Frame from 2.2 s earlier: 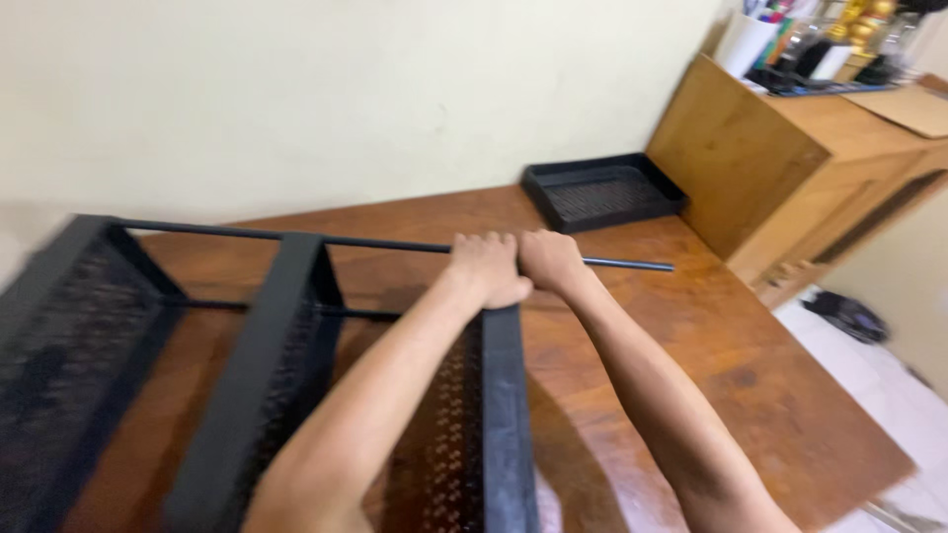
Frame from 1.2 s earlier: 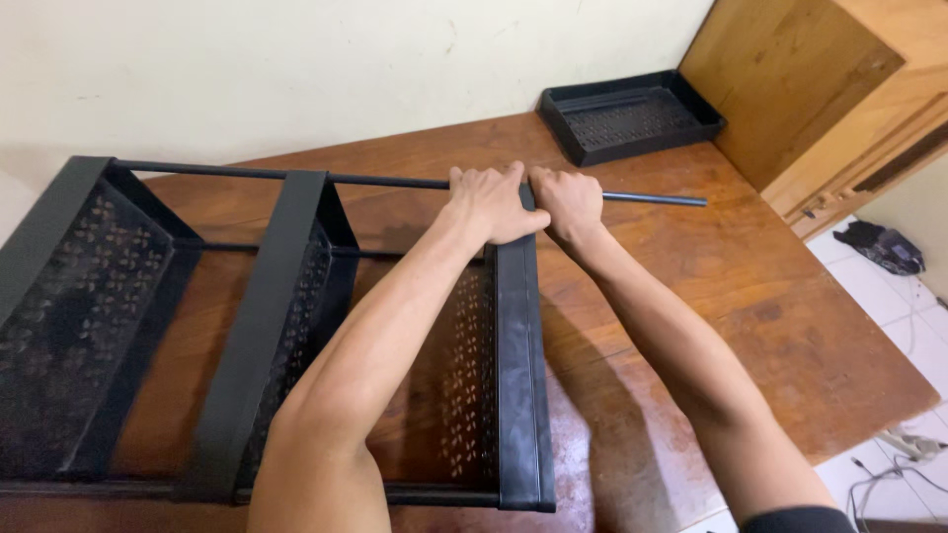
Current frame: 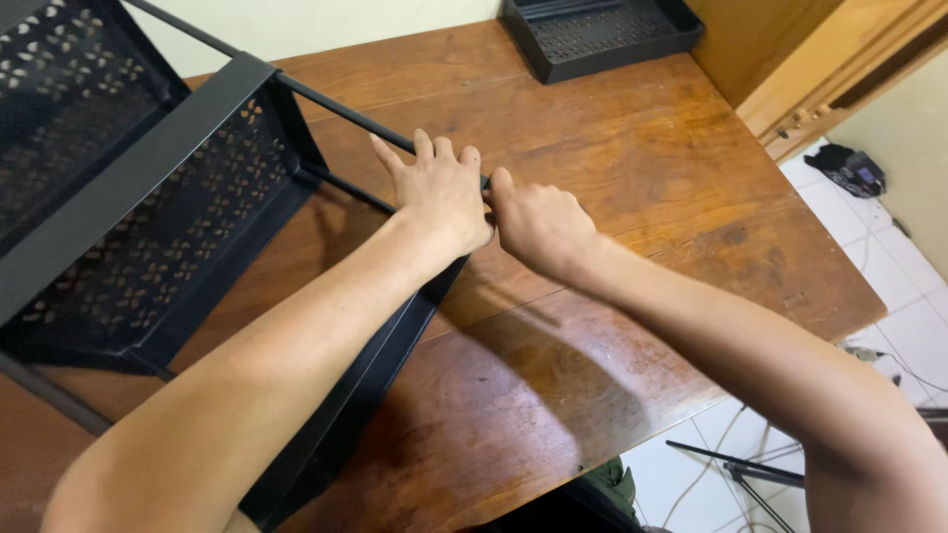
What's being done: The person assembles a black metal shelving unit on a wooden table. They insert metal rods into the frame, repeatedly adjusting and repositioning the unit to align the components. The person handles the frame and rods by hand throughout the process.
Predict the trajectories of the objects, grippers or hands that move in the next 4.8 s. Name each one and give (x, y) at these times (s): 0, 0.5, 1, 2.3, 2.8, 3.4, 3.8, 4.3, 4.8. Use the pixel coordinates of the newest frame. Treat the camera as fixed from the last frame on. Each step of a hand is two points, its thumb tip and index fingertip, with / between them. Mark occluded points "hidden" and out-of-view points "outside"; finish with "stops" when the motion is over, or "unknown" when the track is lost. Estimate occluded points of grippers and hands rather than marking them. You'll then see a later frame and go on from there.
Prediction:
black three-tier shelving unit: (185, 230) (169, 232) (191, 225) (281, 231) (293, 214) (283, 214) (280, 204) (275, 201) (267, 206)
black metal rod: (563, 237) (562, 236) (583, 248) (616, 228) (663, 180) (656, 154) (658, 149) stops
left hand: (482, 223)/(458, 163) (474, 198)/(459, 178) (479, 211)/(463, 181) (522, 206)/(517, 146) (565, 151)/(507, 121) (544, 108)/(521, 116) (543, 102)/(520, 113) (539, 98)/(518, 109) (538, 92)/(516, 105)
right hand: (489, 204)/(504, 201) (494, 205)/(503, 202) (481, 212)/(502, 213) (597, 189)/(577, 181) (641, 126)/(617, 163) (642, 114)/(616, 155) (645, 114)/(615, 153) (644, 110)/(615, 149) (644, 101)/(616, 142)

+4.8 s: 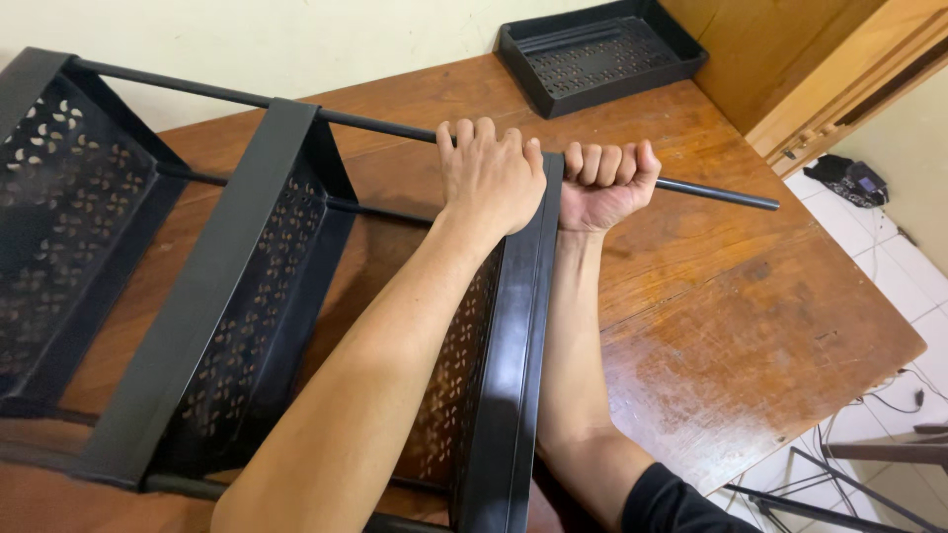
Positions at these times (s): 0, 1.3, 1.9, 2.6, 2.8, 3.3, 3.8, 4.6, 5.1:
black three-tier shelving unit: (252, 289) (136, 292) (83, 346) (110, 334) (105, 330) (35, 319) outside outside outside
black metal rod: (670, 185) (686, 165) (532, 206) (454, 155) (425, 136) (413, 151) (416, 154) (404, 152) (393, 169)
left hand: (533, 142)/(511, 154) (415, 167)/(340, 64) (324, 212)/(236, 178) (325, 194)/(208, 150) (311, 200)/(196, 150) (202, 177)/(112, 146) (193, 193)/(99, 140) (203, 202)/(88, 145) (186, 181)/(88, 152)
right hand: (651, 142)/(623, 185) (443, 163)/(468, 118) (299, 218)/(348, 203) (319, 180)/(351, 191) (284, 175)/(316, 179) (214, 190)/(249, 169) (215, 190)/(254, 165) (212, 204)/(251, 176) (255, 219)/(293, 185)

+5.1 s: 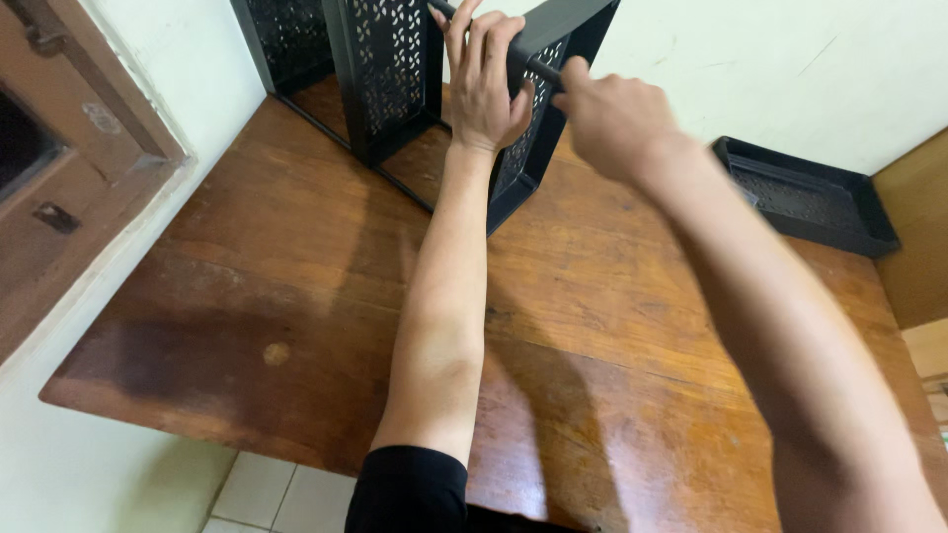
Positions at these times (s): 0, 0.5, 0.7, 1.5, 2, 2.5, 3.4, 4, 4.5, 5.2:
black three-tier shelving unit: (388, 67) (384, 79) (380, 101) (370, 109) (391, 90) (411, 72) (427, 64) (419, 63) (410, 57) (395, 138)
black metal rod: (637, 130) (628, 113) (553, 161) (467, 190) (603, 152) (699, 144) (752, 156) (761, 164) (717, 260) (547, 314)
left hand: (537, 64)/(521, 20) (510, 71)/outside (449, 92)/(455, 17) (358, 76)/(401, 83) (484, 60)/(541, 116) (594, 67)/(533, 47) (596, 41)/(579, 65) (596, 40)/(576, 70) (561, 164)/(550, 178) (410, 237)/(434, 224)
right hand: (562, 98)/(584, 99) (668, 87)/(664, 45) (570, 95)/(566, 32) (461, 70)/(437, 34) (559, 64)/outside (653, 115)/(642, 104) (620, 114)/(664, 123) (618, 116)/(667, 122) (593, 217)/(627, 216) (489, 280)/(496, 294)

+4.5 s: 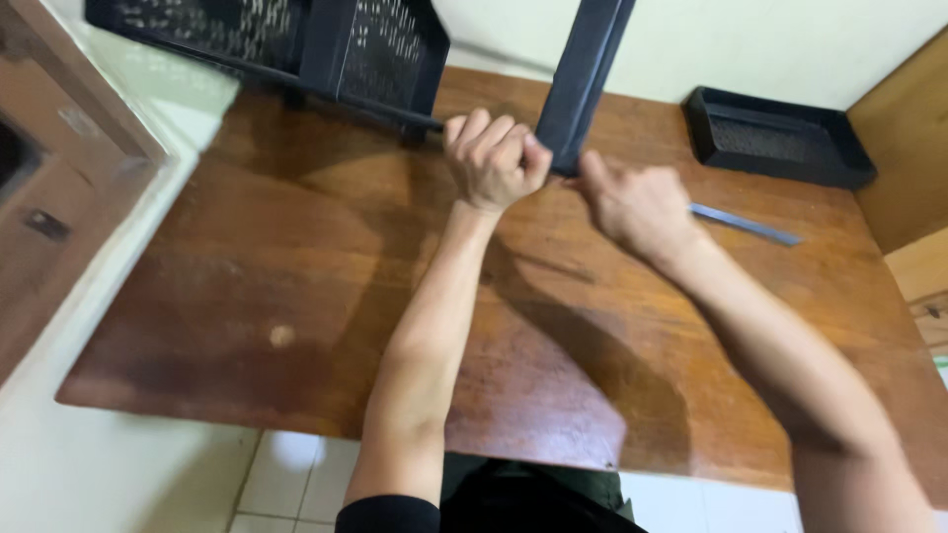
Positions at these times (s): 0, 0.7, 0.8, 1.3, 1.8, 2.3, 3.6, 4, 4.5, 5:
black three-tier shelving unit: (378, 44) (374, 130) (371, 133) (377, 145) (378, 147) (378, 147) (385, 163) (387, 157) (430, 135) (448, 124)
black metal rod: (686, 209) (538, 285) (537, 291) (533, 289) (532, 289) (527, 283) (533, 284) (536, 292) (651, 250) (690, 229)
left hand: (531, 133)/(523, 148) (399, 224)/(421, 210) (398, 228)/(424, 219) (396, 225)/(425, 226) (396, 227)/(423, 227) (410, 229)/(447, 216) (435, 217)/(450, 208) (438, 220)/(455, 211) (563, 230)/(523, 204) (630, 200)/(585, 203)
right hand: (567, 180)/(598, 177) (480, 257)/(488, 271) (478, 258)/(486, 274) (479, 255)/(485, 273) (476, 254)/(481, 273) (470, 256)/(473, 259) (485, 267)/(498, 268) (498, 276)/(507, 267) (611, 244)/(606, 234) (685, 243)/(670, 236)

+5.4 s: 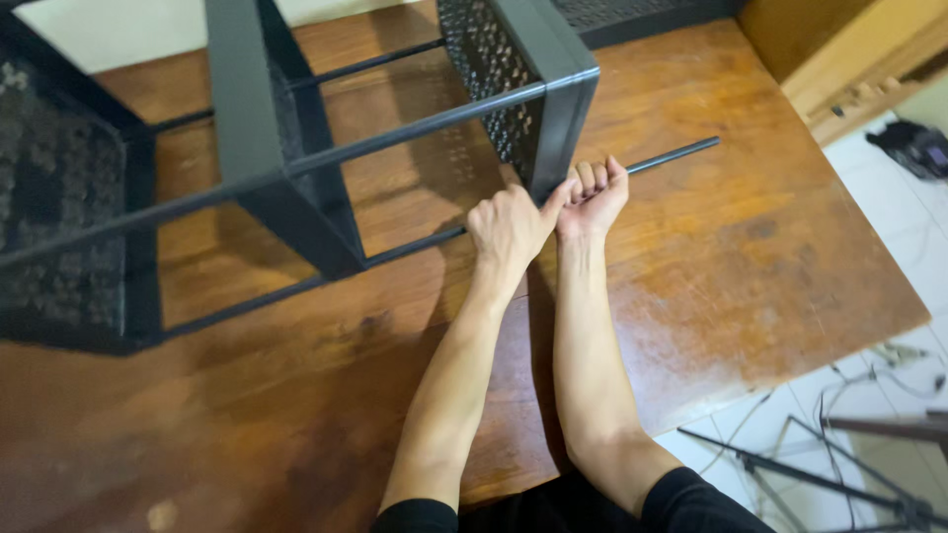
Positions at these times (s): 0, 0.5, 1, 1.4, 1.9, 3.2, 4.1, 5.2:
black three-tier shelving unit: (281, 170) (274, 144) (269, 146) (269, 103) (313, 87) (224, 56) (223, 58) (346, 175)
black metal rod: (644, 164) (652, 170) (662, 165) (647, 178) (696, 151) (772, 153) (745, 144) outside
left hand: (568, 185)/(514, 204) (567, 194)/(512, 216) (572, 191)/(510, 196) (562, 176)/(503, 199) (556, 103)/(480, 141) (597, 141)/(595, 19) (615, 132)/(578, 38) (705, 112)/outside
right hand: (612, 156)/(606, 186) (619, 162)/(610, 197) (626, 162)/(614, 197) (619, 165)/(580, 181) (624, 187)/(651, 180) (613, 148)/(638, 128) (612, 137)/(628, 156) outside

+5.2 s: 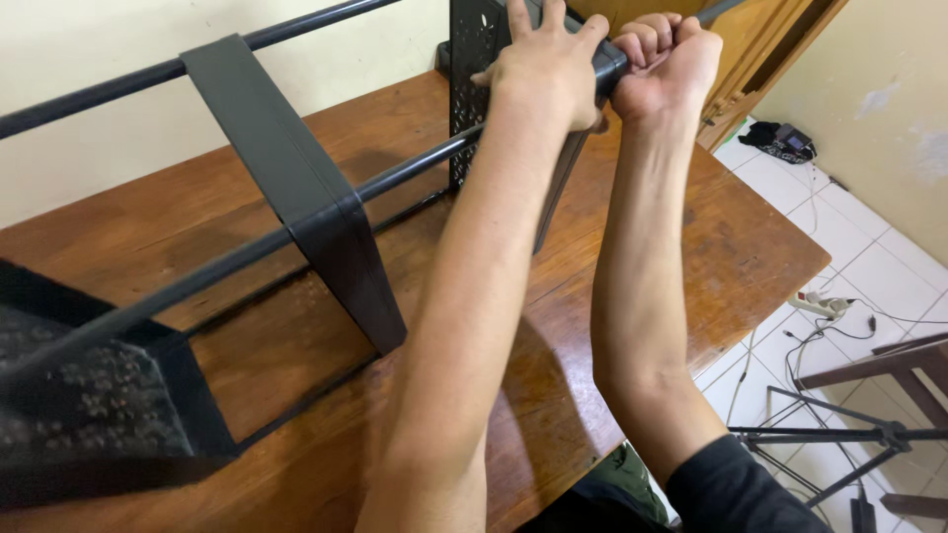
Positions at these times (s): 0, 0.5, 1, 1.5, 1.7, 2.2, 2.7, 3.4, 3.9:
black three-tier shelving unit: (304, 244) (310, 258) (312, 260) (311, 257) (309, 253) (286, 253) (115, 234) outside outside
black metal rod: (704, 18) (659, 28) (653, 31) (651, 33) (650, 32) (659, 17) (644, 143) (440, 149) (438, 140)
left hand: (589, 128)/(600, 23) (574, 87)/(587, 24) (579, 95)/(582, 20) (571, 90)/(582, 18) (571, 95)/(582, 21) (571, 92)/(583, 18) (500, 213)/(468, 105) (263, 164)/(232, 129) (260, 162)/(230, 129)
right hand: (692, 12)/(676, 21) outside/(669, 28) outside/(671, 37) outside/(663, 31) outside/(667, 45) (683, 21)/(655, 62) (502, 179)/(505, 155) (274, 175)/(299, 163) (285, 175)/(324, 157)

